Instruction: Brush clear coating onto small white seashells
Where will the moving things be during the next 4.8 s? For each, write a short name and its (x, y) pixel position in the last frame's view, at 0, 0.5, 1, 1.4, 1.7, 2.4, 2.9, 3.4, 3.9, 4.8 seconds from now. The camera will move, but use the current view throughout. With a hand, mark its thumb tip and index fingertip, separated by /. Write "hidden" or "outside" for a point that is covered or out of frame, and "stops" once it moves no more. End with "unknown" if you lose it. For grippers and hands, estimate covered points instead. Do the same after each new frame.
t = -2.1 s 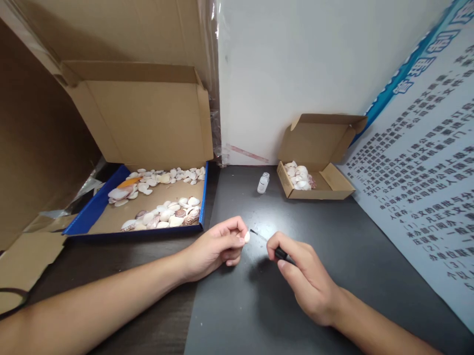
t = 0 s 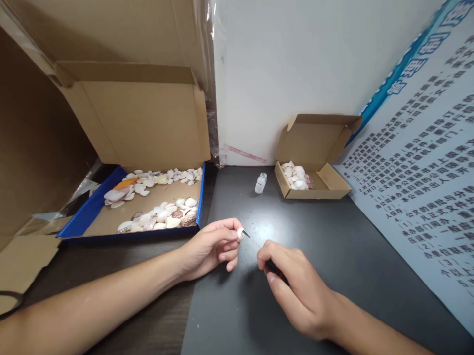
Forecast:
left hand: (243, 235)/(239, 237) (246, 235)/(241, 238) (242, 232)/(241, 235) (243, 231)/(239, 233) (242, 231)/(240, 233) (245, 234)/(238, 234) (245, 234)/(236, 234) (244, 233)/(235, 234) (247, 237)/(237, 238) (251, 242)/(240, 242)
right hand: (271, 273)/(264, 279) (274, 272)/(267, 276) (269, 269)/(262, 273) (269, 277)/(260, 279) (269, 278)/(261, 280) (275, 272)/(267, 280) (279, 276)/(274, 283) (275, 277)/(268, 283) (276, 271)/(271, 279) (280, 283)/(276, 289)

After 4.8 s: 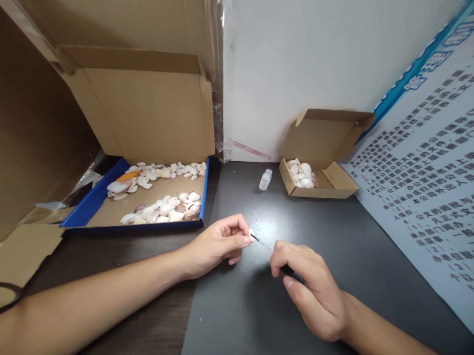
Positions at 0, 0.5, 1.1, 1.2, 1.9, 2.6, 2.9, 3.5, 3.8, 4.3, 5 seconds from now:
small coating brush with black handle: (272, 252) (270, 245) (270, 250) (269, 249) (266, 249) (270, 242) (272, 242) (275, 236) (275, 243) (266, 250) (273, 245)
right hand: (286, 281)/(282, 288) (283, 266)/(279, 274) (284, 272)/(279, 280) (283, 269)/(278, 277) (282, 269)/(278, 277) (285, 262)/(284, 271) (286, 260)/(285, 271) (289, 254)/(287, 262) (290, 259)/(289, 268) (282, 272)/(282, 280) (287, 264)/(286, 273)

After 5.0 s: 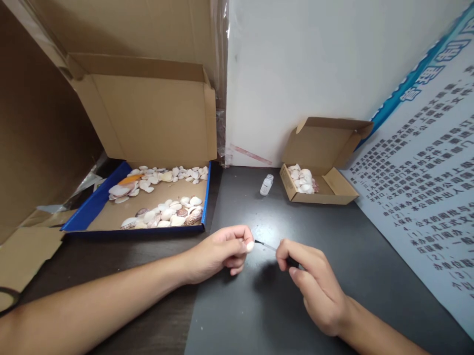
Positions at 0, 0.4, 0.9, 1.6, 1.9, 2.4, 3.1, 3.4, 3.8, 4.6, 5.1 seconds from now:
small coating brush with black handle: (276, 250) (274, 257) (277, 252) (275, 265) (273, 249) (277, 254) (274, 256) (274, 252) (279, 247) (277, 258) (277, 248)
right hand: (290, 270)/(290, 279) (289, 279)/(287, 287) (290, 273)/(288, 282) (289, 285)/(288, 294) (284, 266)/(283, 275) (288, 272)/(287, 281) (289, 271)/(288, 280) (289, 269)/(288, 278) (292, 267)/(292, 278) (291, 275)/(291, 285) (289, 268)/(291, 278)

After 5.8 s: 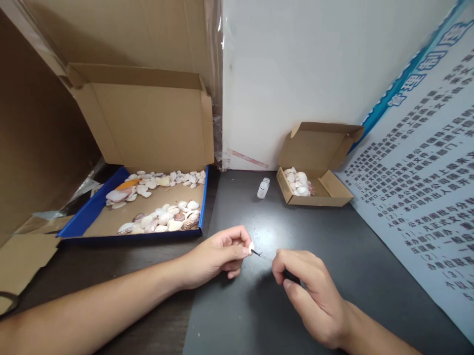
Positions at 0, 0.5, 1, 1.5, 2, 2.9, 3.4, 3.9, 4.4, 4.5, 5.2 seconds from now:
small coating brush with black handle: (273, 262) (271, 258) (274, 252) (273, 268) (273, 262) (273, 254) (270, 262) (275, 249) (274, 268) (273, 266) (272, 262)
right hand: (286, 282)/(289, 293) (284, 278)/(287, 288) (285, 270)/(286, 281) (289, 289)/(291, 301) (288, 283)/(287, 294) (286, 272)/(285, 284) (284, 282)/(284, 295) (286, 267)/(286, 280) (291, 291)/(292, 304) (289, 288)/(291, 300) (287, 287)/(284, 294)

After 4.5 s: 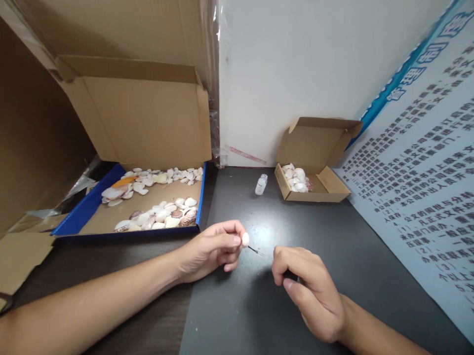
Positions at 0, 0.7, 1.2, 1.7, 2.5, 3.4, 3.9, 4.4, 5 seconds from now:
left hand: (246, 241)/(242, 244) (247, 246)/(240, 246) (247, 255)/(241, 252) (249, 257)/(241, 255) (245, 251)/(241, 248) (248, 247)/(239, 246) (248, 245)/(240, 245) stops
right hand: (286, 283)/(287, 294) (284, 282)/(281, 288) (283, 272)/(280, 282) (285, 285)/(282, 292) (283, 272)/(287, 285) (278, 279)/(278, 290) (278, 272)/(280, 282) (284, 279)/(286, 293) (277, 276)/(277, 288)

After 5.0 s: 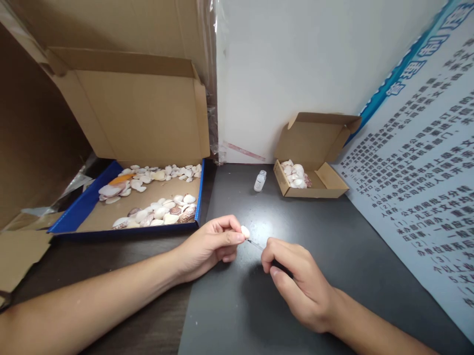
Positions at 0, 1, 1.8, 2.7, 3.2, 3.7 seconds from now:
small coating brush with black handle: (264, 250) (259, 249) (258, 246) (267, 241) (261, 249) (263, 243)
right hand: (275, 270)/(275, 282) (269, 267)/(266, 281) (268, 267)/(266, 278) (275, 262)/(272, 275) (273, 270)/(270, 282) (270, 265)/(267, 272)

